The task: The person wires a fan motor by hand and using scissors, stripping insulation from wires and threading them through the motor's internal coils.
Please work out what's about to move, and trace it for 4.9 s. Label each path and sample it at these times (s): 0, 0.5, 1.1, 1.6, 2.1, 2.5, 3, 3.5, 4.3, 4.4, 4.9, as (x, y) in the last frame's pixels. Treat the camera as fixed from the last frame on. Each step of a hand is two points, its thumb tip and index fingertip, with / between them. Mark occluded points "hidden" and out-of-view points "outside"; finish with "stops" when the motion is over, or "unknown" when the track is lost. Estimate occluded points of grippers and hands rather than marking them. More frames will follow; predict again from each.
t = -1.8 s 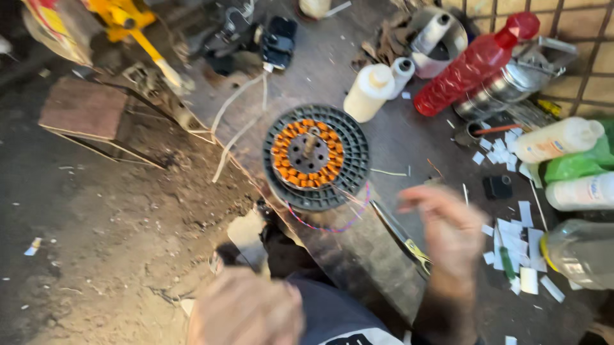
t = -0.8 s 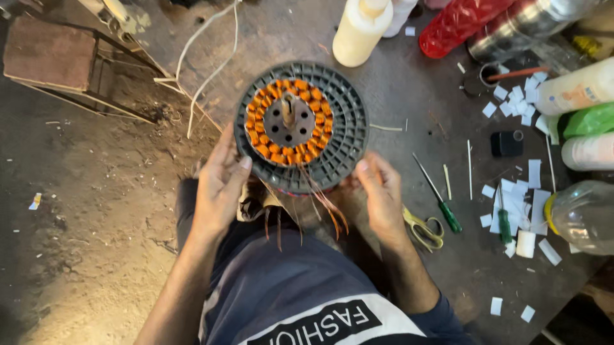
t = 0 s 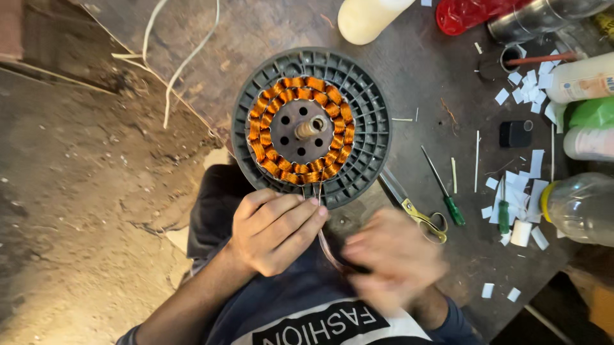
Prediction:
fan motor stator with copper coils: (300, 130) (302, 119) (311, 159) (253, 189) (314, 212) (319, 190) stops
cream insulation sleeve: hidden (344, 161) hidden hidden hidden hidden (481, 186) (458, 226) (435, 240) (432, 244) (422, 237)
left hand: (317, 221)/(323, 209) (326, 215)/(309, 198) (308, 227)/(285, 173) (271, 238)/(236, 186) (326, 216)/(339, 197) (327, 213)/(333, 203) (374, 239)/(375, 234) (393, 256)/(393, 255) (388, 256)/(388, 254) (393, 259)/(390, 256) (403, 261)/(388, 246)
right hand: (346, 257)/(343, 244) (341, 179)/(330, 173) (324, 123)/(327, 125) unknown

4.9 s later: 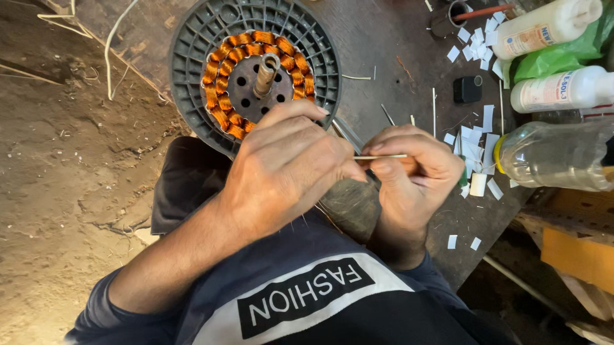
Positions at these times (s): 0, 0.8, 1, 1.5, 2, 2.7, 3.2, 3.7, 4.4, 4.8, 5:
fan motor stator with copper coils: (258, 85) (258, 85) (258, 85) (258, 85) (337, 81) (311, 67) (310, 72) (309, 73) (299, 78) (303, 86) (303, 86)
cream insulation sleeve: (380, 157) (347, 148) (339, 151) (331, 164) (329, 147) (327, 124) (326, 126) (332, 124) hidden hidden hidden
left hand: (364, 172)/(347, 158) (311, 153)/(324, 136) (310, 155)/(325, 141) (320, 152)/(326, 142) (321, 140)/(319, 134) (328, 132)/(319, 129) (322, 132)/(318, 124) (328, 127)/(326, 120) (316, 128)/(330, 123) (326, 120)/(335, 119) (316, 167)/(321, 153)
right hand: (380, 157)/(379, 146) (343, 147)/(346, 141) (358, 154)/(349, 150) (328, 195)/(333, 178) (365, 147)/(362, 125) (336, 123)/(336, 115) (336, 123)/(339, 113) (335, 122)/(343, 110) (332, 120)/(338, 108) (382, 62)/(381, 55) (373, 69)/(377, 60)

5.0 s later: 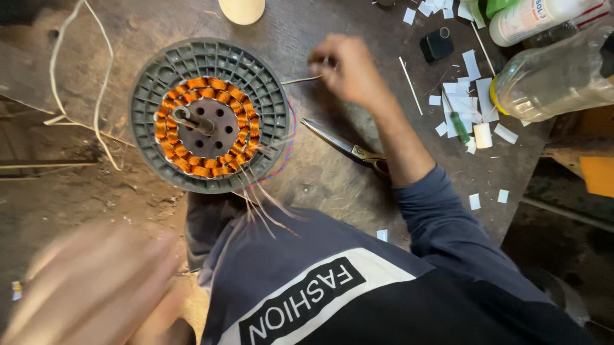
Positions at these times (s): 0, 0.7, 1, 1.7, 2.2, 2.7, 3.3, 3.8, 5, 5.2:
brass-handled scissors: (355, 150) (355, 150) (365, 154) (363, 199) (355, 219) (355, 190) (351, 190) (349, 188) (380, 183) (380, 165)
cream insulation sleeve: (301, 80) (308, 181) (318, 159) (314, 144) (309, 136) (329, 157) (328, 160) (315, 165) (322, 137) (324, 143)
short cream sleeve piece: hidden hidden hidden hidden hidden hidden hidden (317, 138) (327, 138) (329, 143)
left hand: (198, 242)/(184, 236) (301, 188)/(303, 182) (301, 177)/(306, 173) (304, 165)/(304, 162) (297, 157)/(300, 148) (311, 173)/(317, 162) (311, 173)/(319, 164) (307, 171)/(314, 164) (323, 144)/(327, 136) (324, 149)/(328, 144)
right hand: (310, 71)/(310, 61) (318, 182)/(318, 174) (382, 178)/(388, 160) (392, 226)/(382, 219) (386, 240)/(387, 244) (384, 209)/(381, 219) (367, 214)/(382, 224) (366, 215)/(380, 223) (396, 209)/(406, 211) (392, 203)/(406, 193)

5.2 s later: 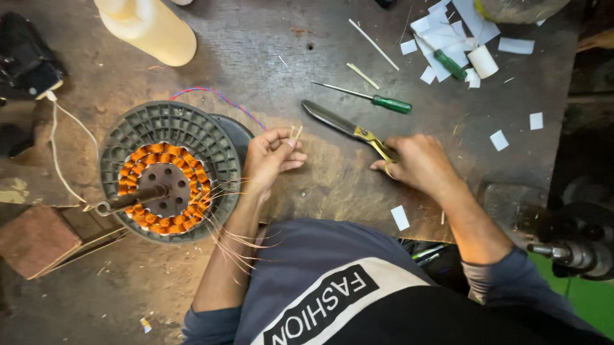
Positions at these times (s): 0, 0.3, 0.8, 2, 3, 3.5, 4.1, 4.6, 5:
brass-handled scissors: (361, 134) (327, 122) stops
cream insulation sleeve: (293, 135) (299, 143) hidden (284, 147) (280, 150) (283, 172) (271, 182) (256, 195) (237, 211)
short cream sleeve piece: (298, 133) (306, 144) hidden (266, 144) (251, 150) (229, 159) stops
left hand: (292, 141)/(296, 134) (296, 152)/(303, 144) (299, 151)/(301, 145) (285, 160)/(289, 155) (280, 155)/(285, 154) (270, 169)/(270, 165) (237, 228)/(254, 215) (212, 242)/(244, 233) (201, 232)/(188, 220)
right hand: (375, 170)/(389, 155) (329, 156)/(329, 137) (307, 144)/(307, 142) (288, 159)/(291, 157) (284, 160)/(286, 159) (293, 166)/(289, 153) (238, 190)/(220, 190) (195, 211)/(182, 217) (220, 203)/(219, 205)

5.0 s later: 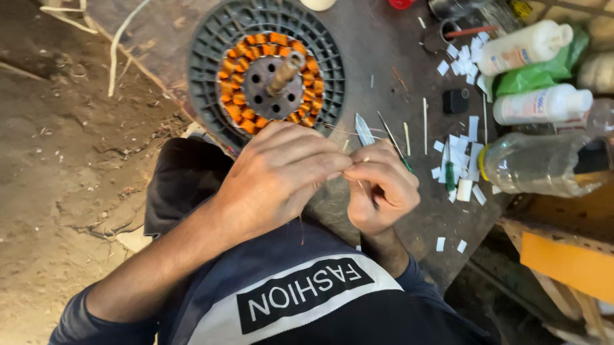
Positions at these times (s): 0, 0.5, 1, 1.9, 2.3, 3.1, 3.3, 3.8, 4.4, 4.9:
fan motor stator with copper coils: (271, 84) (271, 84) (271, 84) (271, 84) (271, 84) (271, 84) (271, 84) (271, 84) (271, 84) (306, 86)
cream insulation sleeve: (362, 185) (447, 210) (423, 169) (413, 174) (404, 170) (384, 155) (382, 151) (342, 147) (312, 150) (314, 147)
left hand: (322, 177)/(338, 161) (354, 182)/(349, 174) (356, 181)/(354, 172) (357, 178)/(360, 168) (359, 177)/(361, 164) (338, 155)/(335, 145) (325, 142)/(331, 138) (312, 142)/(317, 134) (320, 135)/(310, 134) (308, 141)/(312, 118)
right hand: (344, 166)/(349, 168) (440, 216)/(448, 214) (417, 170)/(458, 156) (417, 175)/(450, 166) (406, 172)/(444, 156) (382, 151)/(427, 139) (375, 146)/(420, 134) (390, 157)/(419, 144) (320, 198)/(333, 192) (319, 161)/(334, 134)

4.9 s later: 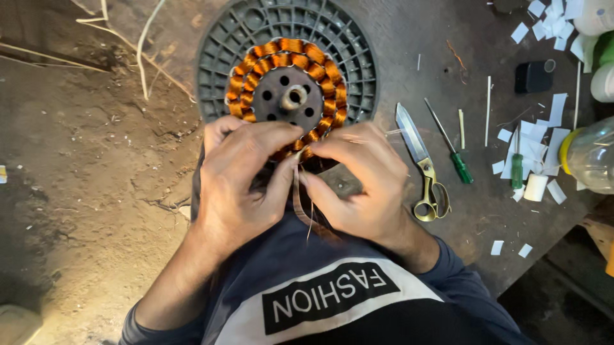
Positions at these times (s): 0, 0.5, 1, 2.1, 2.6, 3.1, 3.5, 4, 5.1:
fan motor stator with copper coils: (287, 98) (281, 106) (279, 107) (272, 111) (272, 110) (302, 81) stops
cream insulation sleeve: (298, 165) (324, 152) (322, 155) (313, 150) (308, 150) hidden hidden hidden hidden
short cream sleeve piece: (371, 134) (371, 134) (371, 134) (371, 134) (371, 134) (371, 134) (371, 134) (382, 135) (346, 173)
left hand: (294, 156)/(292, 135) (288, 159)/(286, 135) (286, 158)/(285, 140) (281, 161)/(278, 148) (282, 157)/(278, 146) (321, 162)/(336, 135) (320, 148)/(326, 141) (353, 220)/(360, 214) (339, 170)/(342, 165)
right hand: (306, 178)/(319, 152) (317, 154)/(323, 145) (310, 155)/(315, 143) (309, 149)/(309, 144) (306, 149)/(306, 143) (371, 151)/(374, 145) (393, 161)/(396, 157) (380, 144)/(389, 140) (347, 179)/(353, 167)

